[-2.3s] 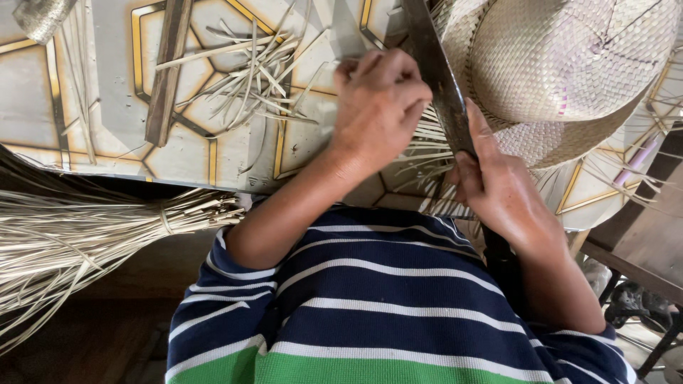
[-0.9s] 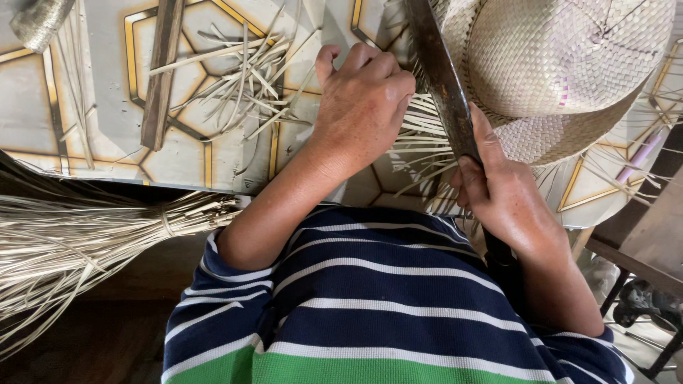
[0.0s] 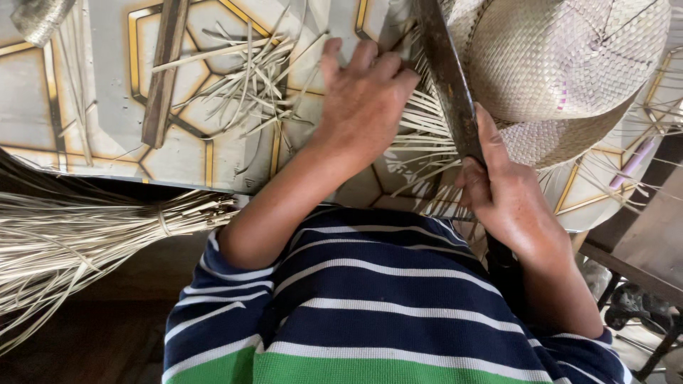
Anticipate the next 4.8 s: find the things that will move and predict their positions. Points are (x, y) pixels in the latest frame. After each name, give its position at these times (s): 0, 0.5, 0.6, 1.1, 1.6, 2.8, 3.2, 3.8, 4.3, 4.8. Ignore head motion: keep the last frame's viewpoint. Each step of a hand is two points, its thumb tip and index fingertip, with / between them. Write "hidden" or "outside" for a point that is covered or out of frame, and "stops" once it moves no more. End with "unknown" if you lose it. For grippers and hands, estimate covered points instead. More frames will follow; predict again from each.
left hand: (391, 94)/(406, 89) (399, 87)/(403, 98) (397, 88)/(402, 100) (407, 101)/(418, 104) (391, 93)/(405, 90) (415, 99)/(420, 102) (392, 102)/(385, 116) (402, 88)/(401, 96) (401, 82)/(400, 95) (304, 114)/(347, 98)
right hand: (469, 169)/(479, 105) (466, 171)/(473, 105) (466, 171)/(473, 107) (457, 172)/(463, 106) (465, 168)/(476, 102) (457, 165)/(463, 96) (467, 159)/(478, 95) (461, 161)/(471, 96) (461, 166)/(465, 99) (459, 162)/(478, 97)

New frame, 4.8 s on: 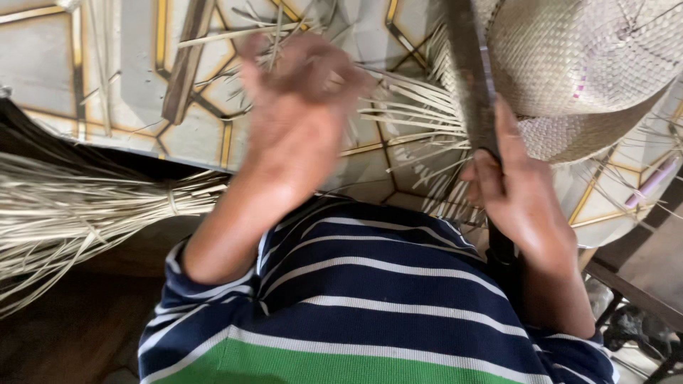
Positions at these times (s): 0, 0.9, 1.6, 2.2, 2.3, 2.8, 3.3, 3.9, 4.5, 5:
large rusty machete: (476, 98) (599, 149) outside (579, 113) (557, 103) (547, 98) (537, 101) (529, 101) (545, 101) (539, 104)
woven straw hat: (571, 53) (571, 53) (670, 84) (660, 83) (645, 82) stops
left hand: (327, 99)/(372, 85) (375, 155)/(369, 91) (541, 52)/outside (502, 95)/(503, 89) (503, 91)/(506, 87) (499, 87)/(500, 89) (502, 89)/(498, 94) (501, 93)/(498, 104) (495, 84)/(493, 83) (492, 87)/(490, 94)
right hand: (476, 160)/(503, 95) (570, 215)/(610, 160) outside (563, 192)/(607, 123) (549, 176)/(579, 106) (547, 160)/(562, 99) (539, 164)/(556, 105) (531, 162)/(546, 99) (540, 162)/(567, 100) (541, 166)/(558, 105)

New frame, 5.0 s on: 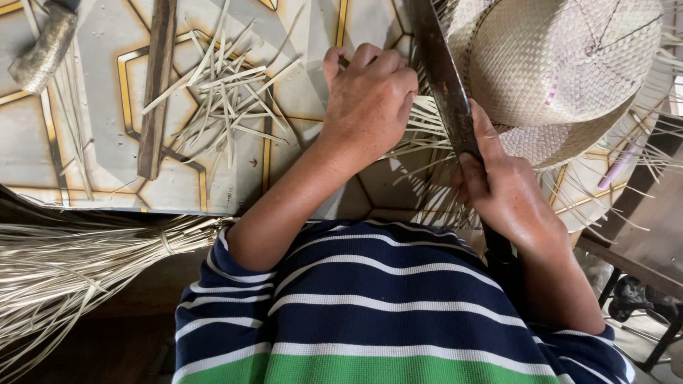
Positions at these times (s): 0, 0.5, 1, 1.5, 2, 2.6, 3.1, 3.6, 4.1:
large rusty machete: (452, 102) (443, 105) (454, 100) (451, 104) (449, 107) (432, 98) (456, 115) (450, 116) (435, 114)
left hand: (406, 93)/(406, 101) (416, 100)/(416, 103) (387, 95)/(398, 108) (405, 88)/(408, 101) (388, 95)/(402, 101) (440, 144)/(449, 137) (395, 107)/(410, 107) (397, 104)/(408, 109) (401, 113)/(409, 116)
right hand: (467, 162)/(471, 100) (456, 162)/(460, 100) (464, 158)/(472, 96) (463, 163)/(470, 102) (462, 168)/(468, 106) (448, 164)/(449, 108) (469, 177)/(476, 117) (465, 176)/(470, 119) (450, 174)/(451, 115)

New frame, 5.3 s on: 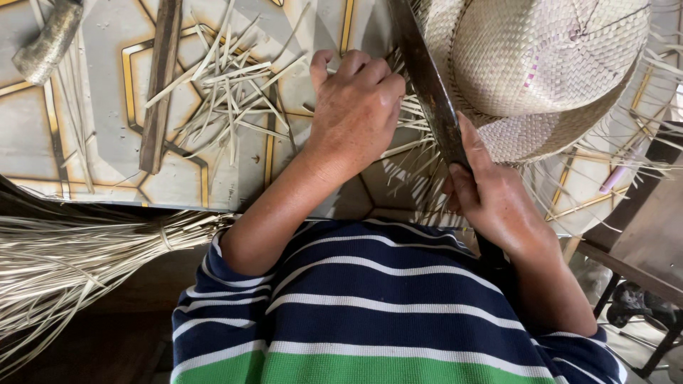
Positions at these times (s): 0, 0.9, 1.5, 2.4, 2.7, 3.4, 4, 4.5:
large rusty machete: (440, 112) (431, 107) (441, 115) (489, 93) (461, 86) (445, 113) (432, 111) (460, 103)
left hand: (392, 98)/(391, 102) (420, 117)/(425, 121) (374, 101)/(388, 99) (392, 112)/(405, 119) (390, 118)/(407, 119) (390, 91)/(397, 99) (393, 94)/(395, 105) (312, 120)/(341, 106)
right hand: (454, 173)/(460, 111) (445, 170)/(450, 109) (456, 174)/(460, 115) (470, 137)/(513, 85) (445, 136)/(482, 71) (455, 168)/(465, 113) (445, 168)/(451, 111) (460, 162)/(483, 105)

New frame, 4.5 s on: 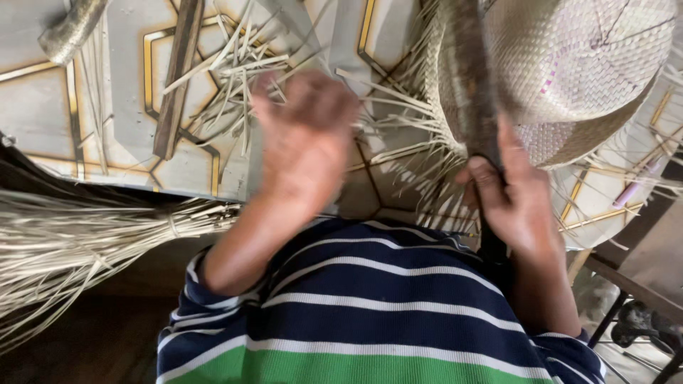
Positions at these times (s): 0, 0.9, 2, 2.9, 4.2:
large rusty machete: (477, 105) (536, 122) (529, 151) (509, 156) (487, 147)
flat wooden stick: (179, 69) (179, 69) (145, 21) outside outside
small knife with pale handle: (91, 4) (91, 4) (91, 4) (137, 67) hidden
left hand: (326, 111)/(357, 99) (357, 133)/(381, 114) (143, 101)/(121, 68) (136, 100)/(112, 87) outside
right hand: (473, 164)/(500, 107) (520, 187)/(554, 130) (516, 215)/(544, 162) (503, 217)/(519, 163) (487, 205)/(505, 153)

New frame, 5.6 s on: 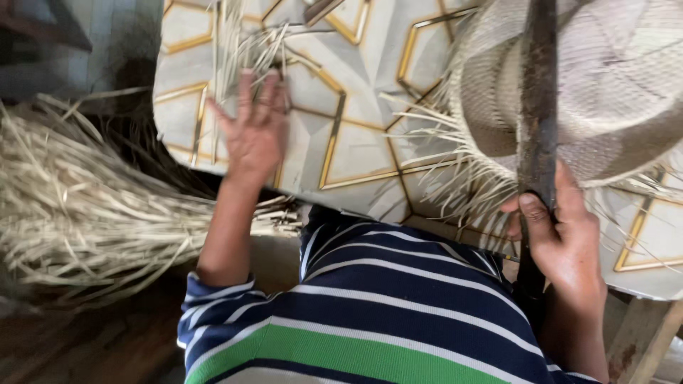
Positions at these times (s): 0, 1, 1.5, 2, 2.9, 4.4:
large rusty machete: (537, 139) outside outside outside (650, 234) (451, 141)
purple pen: hidden outside outside outside (314, 57) (307, 58)
pile of short straw trimmings: (256, 55) (248, 69) stops
left hand: (282, 120)/(286, 84) (567, 273)/(544, 270) outside outside (302, 78)/(302, 67) (418, 125)/(419, 128)
right hand: (527, 194)/(543, 152) (658, 266)/(681, 233) outside outside (612, 256)/(657, 226) (458, 191)/(472, 147)

